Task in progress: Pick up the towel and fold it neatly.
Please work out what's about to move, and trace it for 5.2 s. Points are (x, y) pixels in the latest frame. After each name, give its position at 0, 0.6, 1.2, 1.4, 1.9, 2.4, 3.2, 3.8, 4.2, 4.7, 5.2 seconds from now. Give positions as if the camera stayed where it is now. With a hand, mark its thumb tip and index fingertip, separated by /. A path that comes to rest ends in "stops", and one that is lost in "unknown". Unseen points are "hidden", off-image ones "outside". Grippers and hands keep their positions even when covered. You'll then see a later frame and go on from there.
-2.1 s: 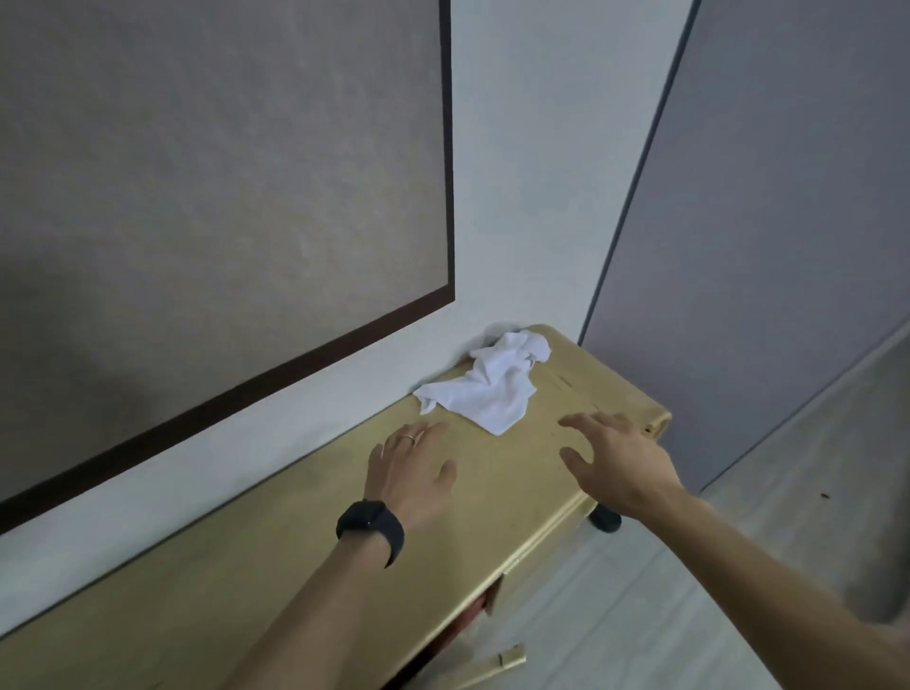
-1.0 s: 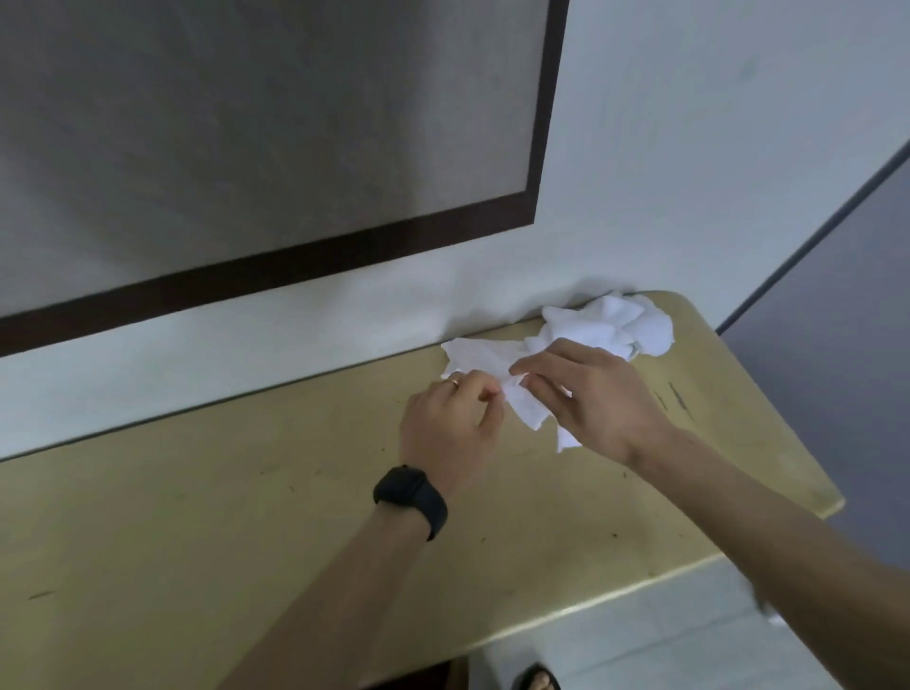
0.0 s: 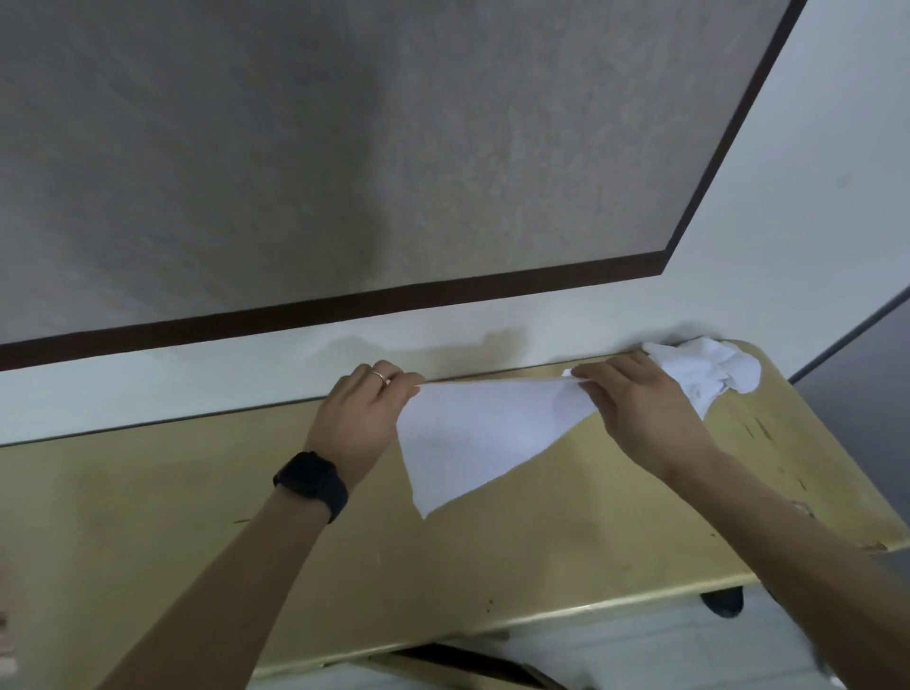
white towel: (476, 431) (484, 519) (489, 517) (488, 519) (487, 516) (470, 498) (459, 505) (463, 505) (468, 490) (471, 488) (458, 496)
left hand: (402, 392)/(407, 383) (418, 586)/(420, 587) (418, 475)/(419, 472) (416, 477)/(417, 472) (420, 471)/(414, 472) (441, 476)/(451, 455) (449, 593)/(455, 589) (433, 507)/(434, 510) (430, 441)/(429, 444) (430, 448)/(419, 452) (424, 464)/(416, 458)
right hand: (594, 386)/(582, 374) (575, 569)/(569, 567) (555, 478)/(553, 475) (550, 477)/(548, 479) (552, 479)/(551, 476) (538, 521)/(539, 513) (519, 564)/(514, 559) (485, 494)/(482, 494) (484, 440)/(483, 447) (480, 431)/(491, 434) (475, 476)/(483, 473)

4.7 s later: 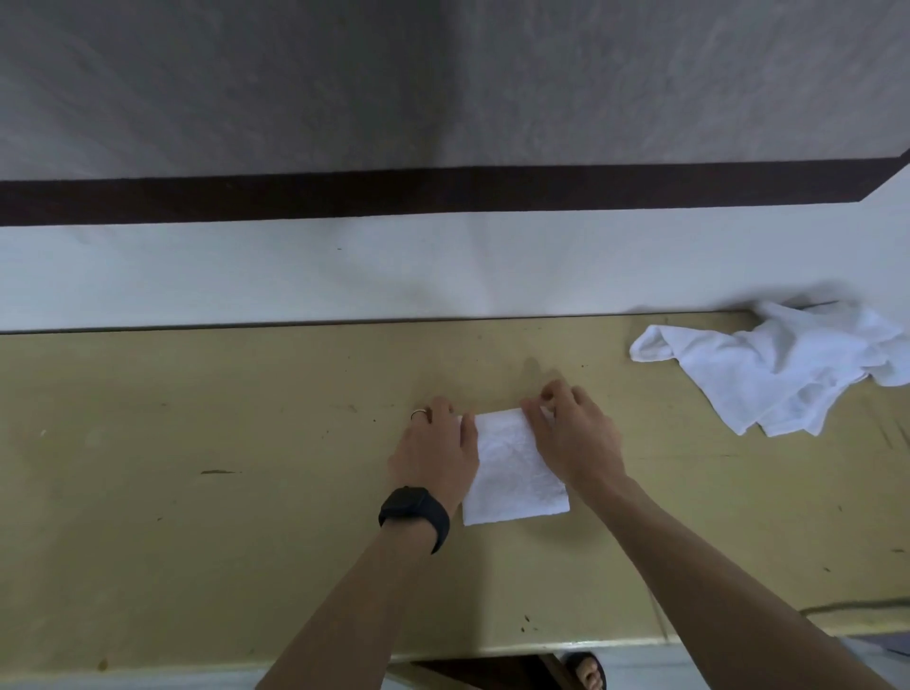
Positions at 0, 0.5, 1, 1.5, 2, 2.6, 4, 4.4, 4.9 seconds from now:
white towel: (510, 467) (493, 477) (252, 573) hidden hidden hidden hidden hidden hidden
left hand: (465, 412)/(447, 412) (455, 433)/(444, 422) (212, 496)/(207, 419) unknown
right hand: (534, 397)/(545, 401) (520, 454)/(530, 451) (262, 465)/(276, 438) unknown

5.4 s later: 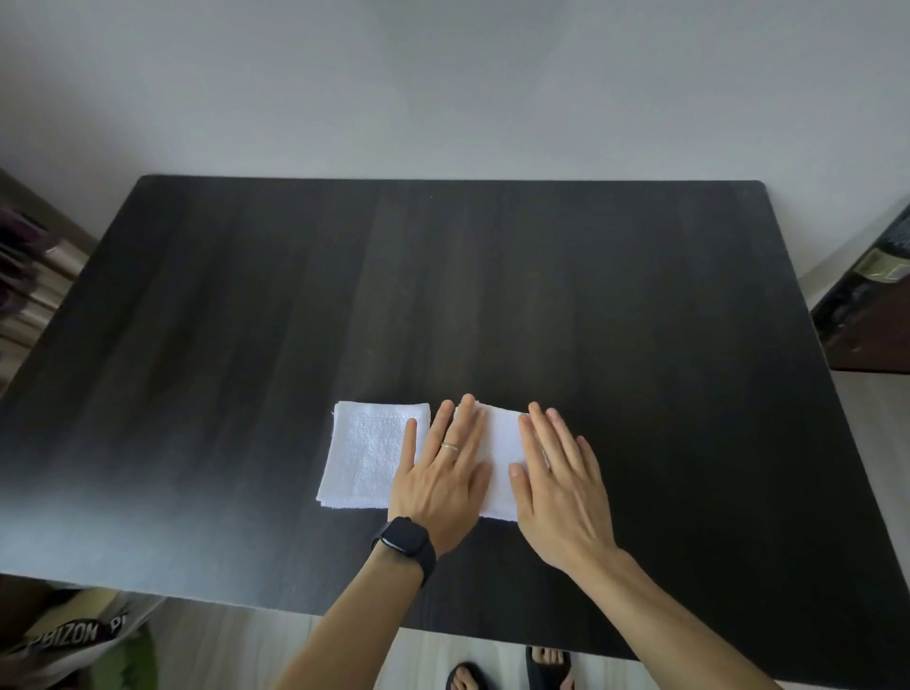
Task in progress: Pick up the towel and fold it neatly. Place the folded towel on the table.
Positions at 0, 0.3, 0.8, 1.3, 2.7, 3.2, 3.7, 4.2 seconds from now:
left hand: (479, 464)/(474, 410) (483, 465)/(471, 412) outside unknown
right hand: (521, 463)/(529, 420) (518, 472)/(529, 426) (395, 655)/(367, 613) unknown

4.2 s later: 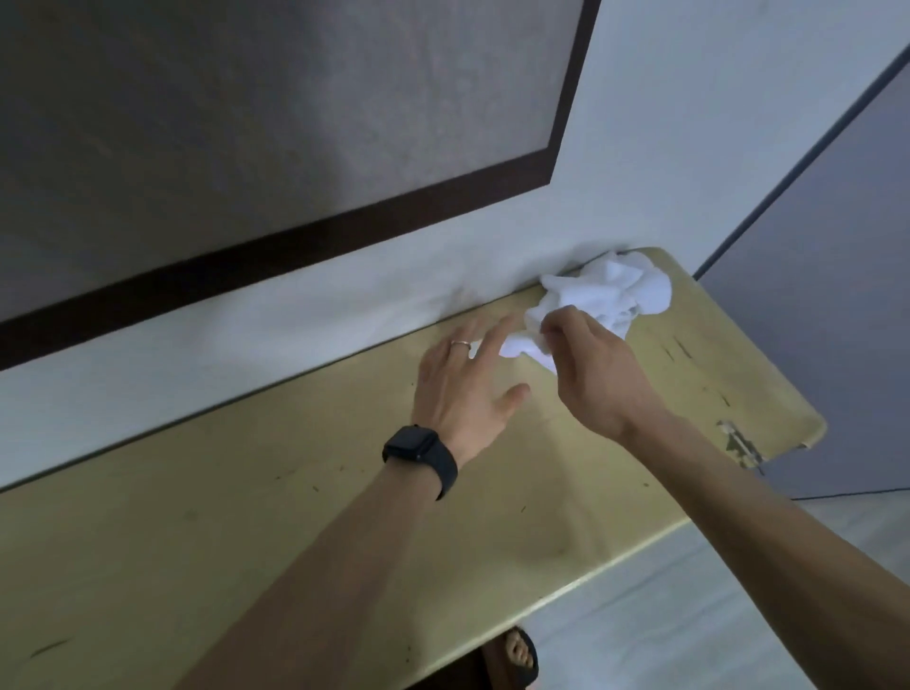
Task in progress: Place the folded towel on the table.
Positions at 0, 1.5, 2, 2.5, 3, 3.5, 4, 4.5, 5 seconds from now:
white towel: (529, 344) (306, 571) (335, 593) (343, 563) (340, 567) (341, 564) (334, 565) (309, 516) (313, 526)
left hand: (525, 381)/(510, 317) outside (225, 588)/(233, 579) (234, 551)/(240, 546) (276, 537)/(280, 520) (281, 523)/(286, 519) (275, 538)/(277, 523) (276, 582)/(282, 560) (268, 652)/(287, 635)
right hand: (558, 338)/(552, 344) (451, 587)/(448, 574) (433, 514)/(432, 511) (420, 470)/(417, 470) (387, 497)/(380, 490) (379, 486)/(378, 487) (385, 493)/(385, 479) (321, 490)/(323, 440) (382, 614)/(378, 596)

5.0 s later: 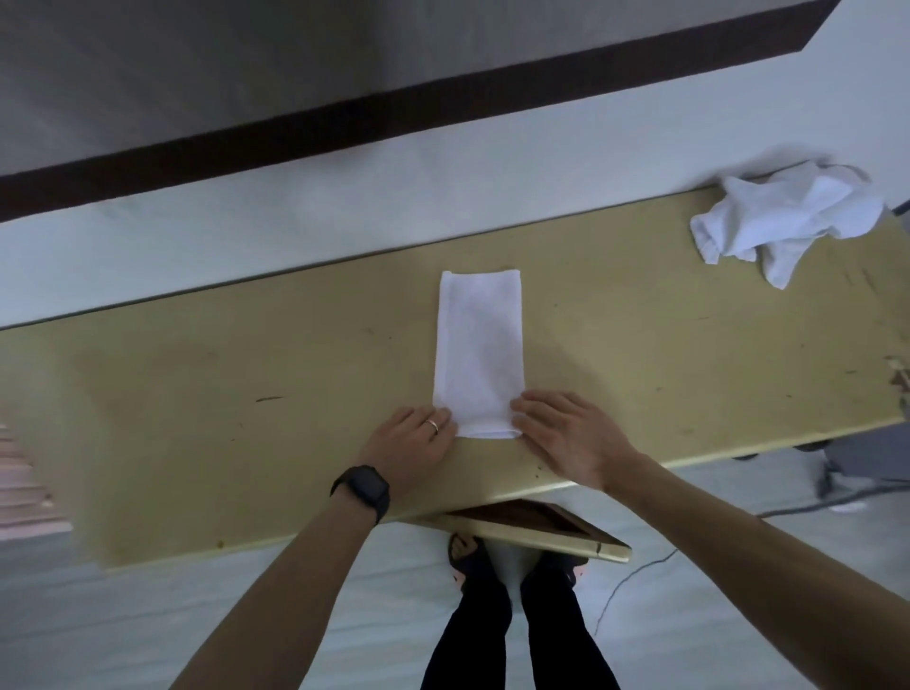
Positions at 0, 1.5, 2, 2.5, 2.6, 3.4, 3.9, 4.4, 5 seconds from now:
white towel: (479, 354) (484, 321) (480, 322) (486, 320) (475, 287) hidden hidden hidden hidden
left hand: (433, 438)/(440, 435) (450, 274)/(450, 282) (445, 284)/(443, 280) (442, 297)/(439, 288) (437, 278)/(441, 261) unknown
right hand: (523, 436)/(519, 424) (517, 268)/(523, 287) (504, 281)/(526, 280) (506, 277)/(510, 275) (510, 259)/(511, 252) unknown

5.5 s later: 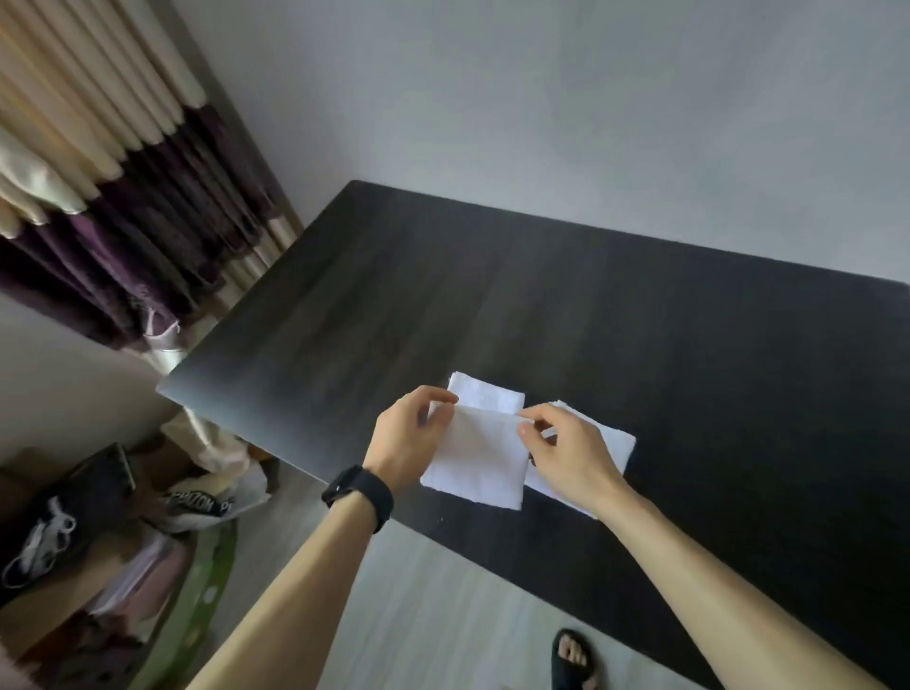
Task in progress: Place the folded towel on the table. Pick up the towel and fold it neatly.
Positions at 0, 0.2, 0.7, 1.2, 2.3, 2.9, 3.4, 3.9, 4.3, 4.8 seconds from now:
white towel: (478, 455) (472, 424) (473, 419) (475, 422) hidden hidden hidden hidden hidden hidden
left hand: (447, 404)/(458, 402) (449, 378)/(456, 377) (460, 372)/(466, 370) (466, 419)/(464, 378) unknown
right hand: (523, 423)/(516, 419) (514, 397)/(506, 395) (518, 385)/(518, 387) (485, 431)/(501, 398) unknown

